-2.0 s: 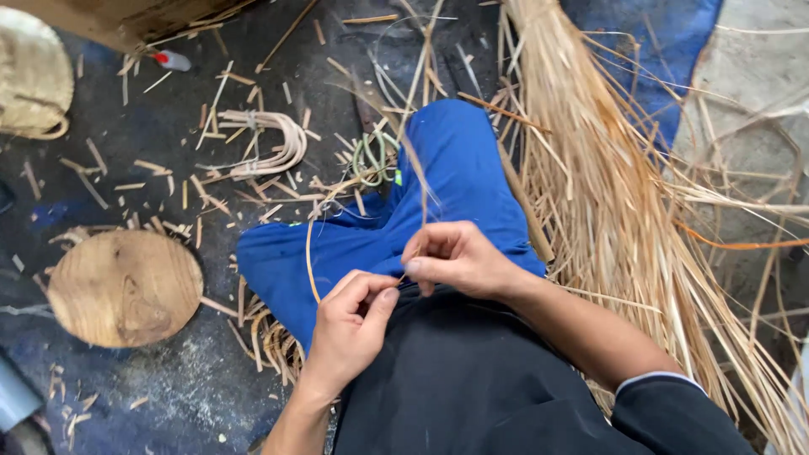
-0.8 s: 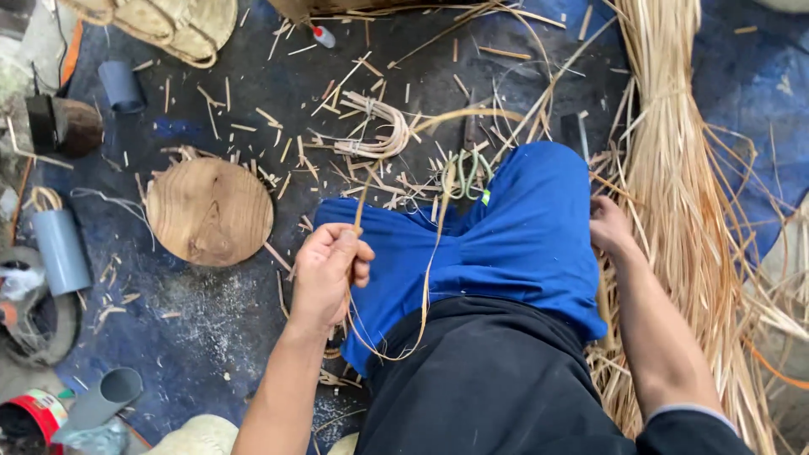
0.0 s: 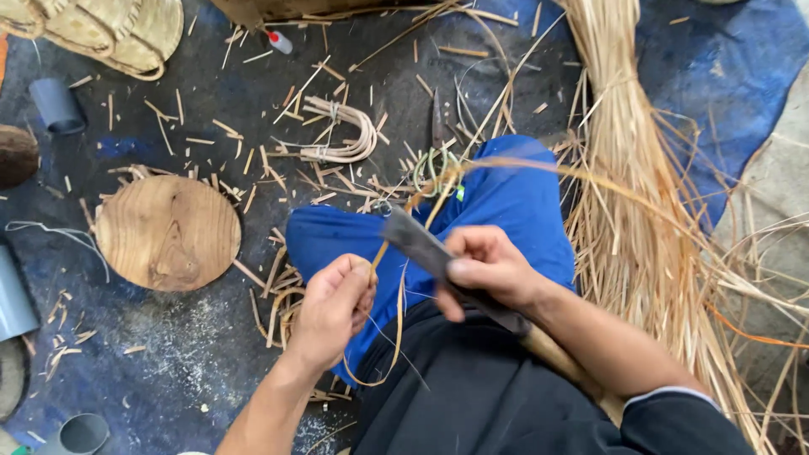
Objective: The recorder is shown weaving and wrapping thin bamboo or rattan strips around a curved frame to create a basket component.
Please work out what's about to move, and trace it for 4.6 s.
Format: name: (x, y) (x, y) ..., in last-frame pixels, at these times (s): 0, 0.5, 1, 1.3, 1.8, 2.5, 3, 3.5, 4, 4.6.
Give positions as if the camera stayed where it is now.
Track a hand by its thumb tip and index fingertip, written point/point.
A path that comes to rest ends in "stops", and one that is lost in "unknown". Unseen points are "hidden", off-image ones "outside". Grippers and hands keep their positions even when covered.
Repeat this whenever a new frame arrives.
long thin rattan strip: (423, 221) (432, 268) (450, 272) (446, 292) (443, 299) (432, 317) (436, 310) (448, 276) (399, 260) (395, 248)
wooden-handled knife: (499, 313) (486, 339) (505, 327) (511, 320) (510, 331) (517, 314) (522, 307) (508, 331) (535, 315) (522, 304)
left hand: (364, 269)/(371, 285) (403, 314)/(411, 313) (406, 317)/(412, 337) (389, 348)/(389, 367) (415, 343)/(416, 356) (411, 345)/(410, 357) (414, 340)/(415, 349) (418, 323)/(422, 334) (254, 235)/(257, 235) (374, 259)/(365, 251)
right hand: (456, 273)/(443, 276) (431, 291)/(417, 301) (451, 288)/(438, 298) (461, 284)/(451, 302) (460, 291)/(447, 308) (479, 274)/(466, 288) (483, 271)/(472, 283) (455, 297)/(431, 291) (525, 277)/(500, 258) (467, 227)/(437, 226)

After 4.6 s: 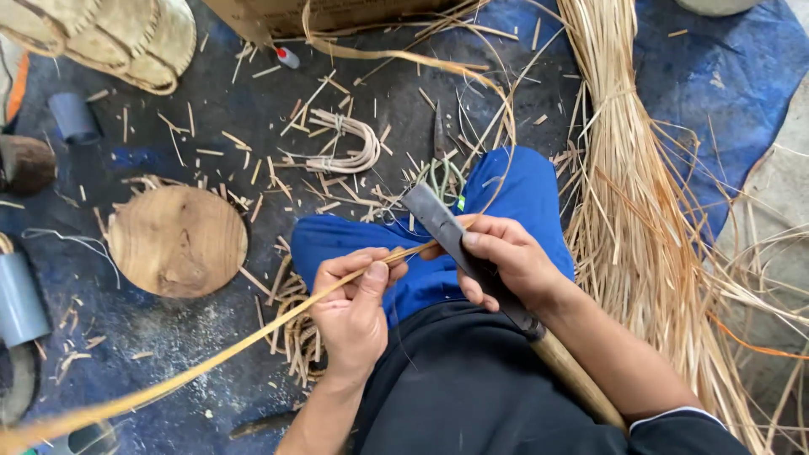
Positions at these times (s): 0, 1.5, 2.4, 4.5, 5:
long thin rattan strip: (398, 255) (428, 274) (404, 262) (464, 263) (529, 219)
wooden-handled knife: (516, 310) (550, 306) (518, 323) hidden hidden
left hand: (377, 267)/(369, 259) (419, 298)/(418, 301) (393, 277)/(398, 284) (293, 326)/(292, 316) (281, 247)/(281, 249)
right hand: (469, 234)/(440, 234) (512, 219)/(477, 220) (483, 303)/(471, 304) (784, 170)/(776, 168) unknown

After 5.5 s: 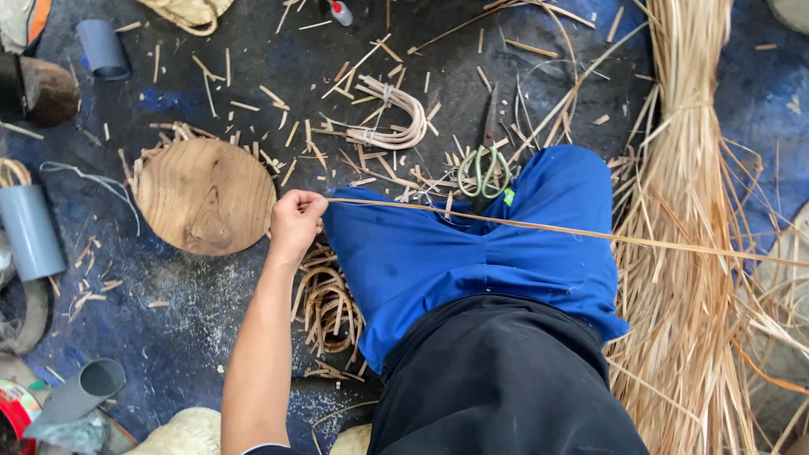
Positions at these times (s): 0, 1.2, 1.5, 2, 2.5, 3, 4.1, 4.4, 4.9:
long thin rattan strip: (562, 230) (738, 271) (749, 244) (708, 233) (657, 219) hidden (482, 179) (486, 177) (488, 217)
tied bundle of U-shaped rattan canes: (396, 116) (396, 116) (396, 116) (396, 116) (396, 116) (405, 20) (459, 123) (443, 130) (399, 71)
left hand: (325, 203)/(322, 203) outside outside (742, 47)/(745, 19) (436, 91)/(421, 67) (435, 80)/(427, 70) (463, 186)/(462, 162) (457, 181)/(454, 157) (428, 118)/(408, 93)

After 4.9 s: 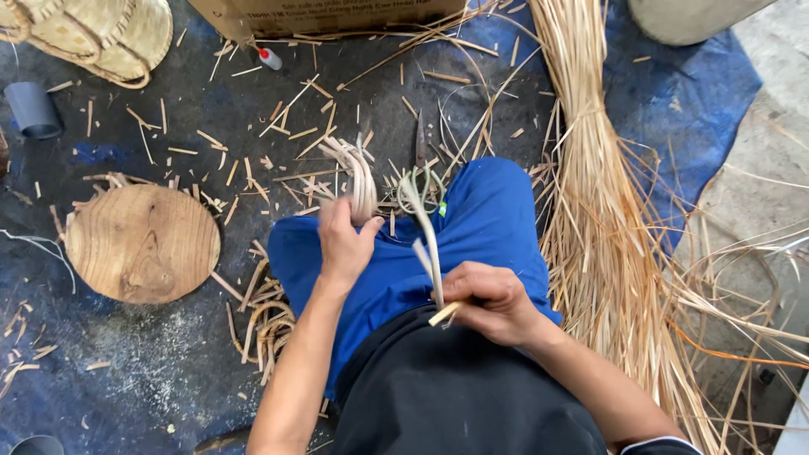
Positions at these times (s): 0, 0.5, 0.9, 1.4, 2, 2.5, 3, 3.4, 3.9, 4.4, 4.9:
long thin rattan strip: (445, 313) (460, 294) (483, 290) (482, 322) (478, 334) (483, 337) (482, 342) (488, 343) (479, 332) (459, 310) (458, 304)
single U-shaped rattan cane: (427, 246) (427, 249) (465, 310) (474, 331) (468, 345) (473, 343) (473, 341) (475, 329) (456, 300) (463, 290) (461, 281)
left hand: (385, 221)/(366, 201) (422, 260)/(427, 242) (455, 316)/(461, 299) (459, 317)/(462, 317) (464, 353)/(469, 318) (469, 354)/(475, 330) (471, 350)/(477, 328) (475, 343)/(478, 324) (468, 335)/(469, 323) (445, 301)/(436, 297) (445, 285)/(440, 284)
right hand: (448, 311)/(442, 298) (483, 289)/(471, 270) (510, 287)/(507, 273) (502, 334)/(486, 327) (507, 343)/(492, 333) (509, 349)/(493, 338) (509, 356)/(493, 343) (504, 355)/(498, 345) (494, 335)/(482, 339) (464, 326)/(451, 315) (465, 319)/(458, 334)

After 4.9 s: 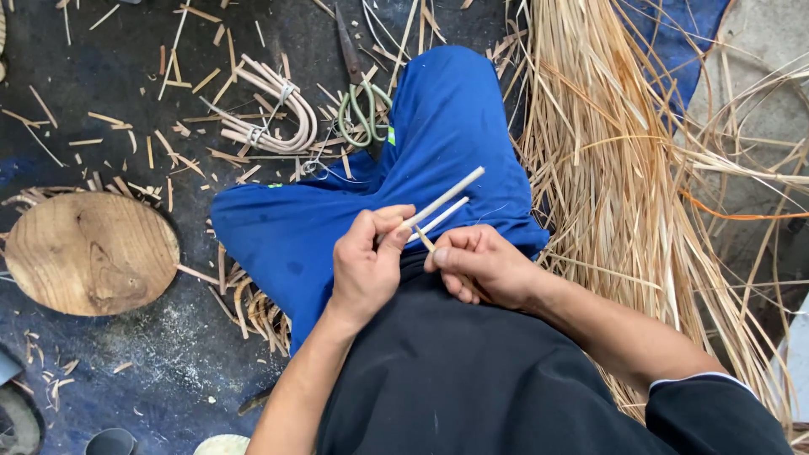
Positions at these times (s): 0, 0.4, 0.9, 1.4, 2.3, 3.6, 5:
long thin rattan strip: (426, 241) (425, 248) (428, 257) (439, 257) (449, 42) (432, 68) (415, 79)
single U-shaped rattan cane: (423, 217) (427, 217) (430, 241) (444, 234) (433, 257) (433, 232) (428, 241)
left hand: (405, 226)/(399, 226) (412, 224)/(408, 224) (408, 249)/(407, 248) (425, 247)/(421, 244) (430, 270)/(426, 263) (416, 247)/(410, 249) (417, 248)/(420, 242)
right hand: (438, 255)/(433, 271) (438, 268)/(432, 277) (460, 275)/(440, 261) (457, 292)/(443, 275) (414, 244)/(426, 257) (469, 193)/(472, 218) (412, 218)/(422, 220)

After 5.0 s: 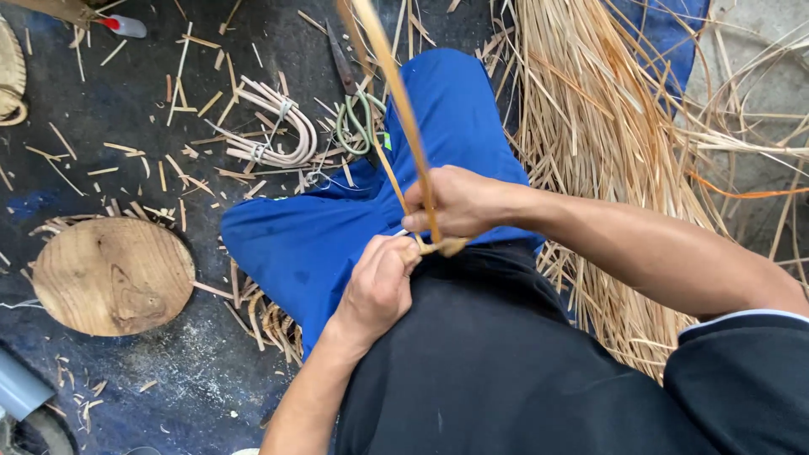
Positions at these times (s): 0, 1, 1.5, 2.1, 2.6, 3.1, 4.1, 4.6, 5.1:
long thin rattan strip: (398, 95) (465, 140) (444, 137) (577, 241) (497, 202) (504, 230) (521, 193) (525, 260) (451, 240)
single U-shaped rattan cane: (421, 248) (433, 214) (428, 222) (444, 262) (458, 288) (451, 255) (458, 279) (459, 253) (464, 243)
left hand: (412, 254)/(412, 249) (413, 233)/(415, 233) (416, 237)/(416, 240) (437, 278)/(438, 274) (443, 293)/(453, 269) (431, 270)/(436, 263) (448, 285)/(445, 274) (437, 269)/(445, 259) (442, 259)/(443, 258)
right hand: (407, 226)/(418, 228) (494, 212)/(480, 210) (425, 261)/(420, 258) (443, 255)/(434, 251) (441, 265)/(455, 276) (643, 129)/(660, 130) (448, 263)/(463, 271) (588, 182)/(595, 188) (455, 288)/(447, 277)

